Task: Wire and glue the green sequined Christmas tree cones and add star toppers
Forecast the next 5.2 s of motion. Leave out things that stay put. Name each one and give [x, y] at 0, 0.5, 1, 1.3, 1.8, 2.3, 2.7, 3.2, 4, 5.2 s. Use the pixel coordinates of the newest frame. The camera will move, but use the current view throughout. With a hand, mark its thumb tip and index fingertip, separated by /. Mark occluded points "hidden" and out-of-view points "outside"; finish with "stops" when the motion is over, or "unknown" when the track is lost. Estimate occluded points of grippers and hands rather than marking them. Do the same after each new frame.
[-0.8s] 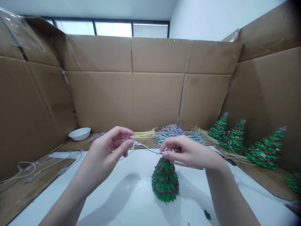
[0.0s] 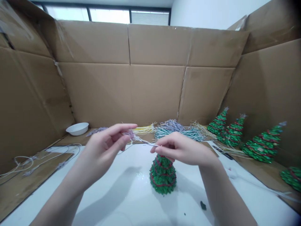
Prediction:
clear star topper with blue and white wires: [142, 141] [141, 120] [170, 105] [219, 94] [217, 100] [223, 101] [223, 105] [194, 121] [181, 126] [181, 130]
green sequined Christmas tree with red garland: [163, 173] [163, 173] [163, 173] [163, 173] [166, 171] [158, 178] [157, 182] stops
left hand: [131, 137]/[136, 127] [100, 117]/[103, 112] [144, 135]/[142, 134] [148, 138]/[145, 134] [172, 147]/[163, 147] [159, 153]/[159, 152] [156, 157]/[164, 147] [158, 167]/[157, 161] [157, 146]/[154, 153] [158, 150]/[153, 154]
right hand: [154, 149]/[153, 158] [189, 133]/[181, 138] [208, 115]/[202, 107] [209, 110]/[215, 104] [206, 103]/[203, 102] [217, 101]/[211, 103] [206, 105]/[206, 107] [176, 125]/[171, 131] [163, 132]/[157, 139] [160, 135]/[157, 145]

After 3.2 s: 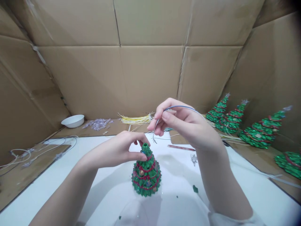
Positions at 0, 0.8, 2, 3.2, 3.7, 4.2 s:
clear star topper with blue and white wires: [183, 107] [171, 114] [173, 119] [182, 132] [194, 153] [204, 169]
left hand: [148, 157]/[148, 151] [147, 136]/[144, 143] [148, 140]/[144, 144] [148, 161]/[149, 149] [147, 177]/[147, 168] unknown
right hand: [163, 112]/[158, 120] [150, 121]/[144, 129] [149, 125]/[146, 136] [152, 138]/[149, 140] [151, 158]/[151, 164] [160, 168]/[153, 179]

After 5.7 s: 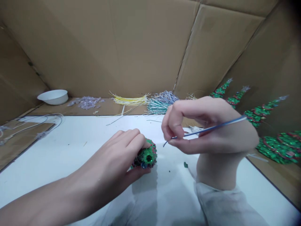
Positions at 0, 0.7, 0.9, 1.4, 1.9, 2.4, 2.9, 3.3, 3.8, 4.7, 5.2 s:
clear star topper with blue and white wires: [219, 126] [198, 131] [201, 138] [214, 160] [198, 131] [199, 134] [203, 140] [193, 118] [194, 116] [178, 114] [176, 114]
green sequined Christmas tree with red garland: [147, 156] [147, 160] [145, 160] [143, 157] [143, 153] stops
left hand: [147, 166]/[146, 156] [146, 165]/[149, 154] [147, 165]/[151, 153] [147, 160]/[152, 151] [148, 155]/[148, 137] [149, 154]/[146, 138] [150, 155]/[147, 140] [150, 155]/[144, 143] [148, 148]/[142, 137] [147, 143]/[146, 129] [143, 121]/[141, 124]
right hand: [175, 138]/[188, 140] [162, 151]/[171, 153] [161, 152]/[167, 159] [159, 150]/[159, 160] [157, 137]/[158, 143] [157, 137]/[158, 141] [156, 139]/[157, 145] [149, 142]/[157, 138] [147, 116]/[146, 134] [141, 109]/[118, 121] [142, 108]/[118, 99]

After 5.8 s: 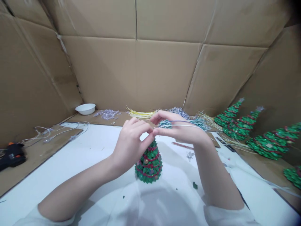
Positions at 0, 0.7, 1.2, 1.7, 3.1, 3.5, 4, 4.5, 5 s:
clear star topper with blue and white wires: [179, 124] [177, 122] [179, 122] [178, 128] [181, 132] [182, 127] [193, 116] [186, 122] [180, 128]
left hand: [156, 132]/[152, 138] [153, 132]/[152, 136] [152, 131]/[152, 134] [148, 132]/[152, 133] [160, 137]/[164, 134] [159, 131]/[160, 135] [155, 133]/[153, 137] [161, 131]/[163, 126] [158, 129]/[160, 131]
right hand: [152, 129]/[150, 124] [153, 132]/[154, 128] [153, 131]/[154, 128] [153, 133]/[154, 133] [154, 136]/[157, 136] [155, 145]/[155, 131] [165, 126]/[167, 123] [153, 130]/[158, 130] [152, 137]/[158, 133]

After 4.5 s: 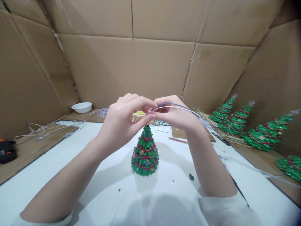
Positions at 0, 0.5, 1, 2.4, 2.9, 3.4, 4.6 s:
clear star topper with blue and white wires: [179, 107] [173, 115] [177, 97] [149, 117] [147, 118] [147, 115] [146, 119]
left hand: [155, 116]/[156, 112] [153, 117]/[154, 119] [152, 123]/[145, 126] [151, 120]/[147, 123] [148, 114]/[146, 114] [145, 115]/[145, 118] [143, 118]/[149, 116]
right hand: [147, 117]/[152, 118] [147, 126]/[153, 122] [158, 103]/[162, 103] [144, 113]/[150, 116] [140, 120]/[152, 123] [140, 121]/[151, 124] [146, 122]/[156, 128]

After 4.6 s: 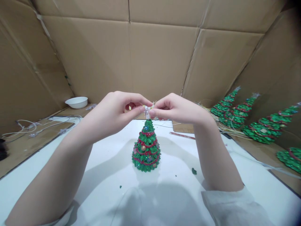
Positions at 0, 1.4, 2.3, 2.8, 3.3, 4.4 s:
left hand: [145, 110]/[151, 109] [144, 110]/[145, 111] [148, 113]/[153, 111] [150, 114]/[153, 111] [149, 115]/[152, 113] [150, 113]/[149, 113]
right hand: [148, 116]/[158, 122] [151, 119]/[154, 120] [156, 135]/[150, 126] [150, 136]/[153, 130] [151, 136]/[158, 129] [210, 151]/[224, 164]

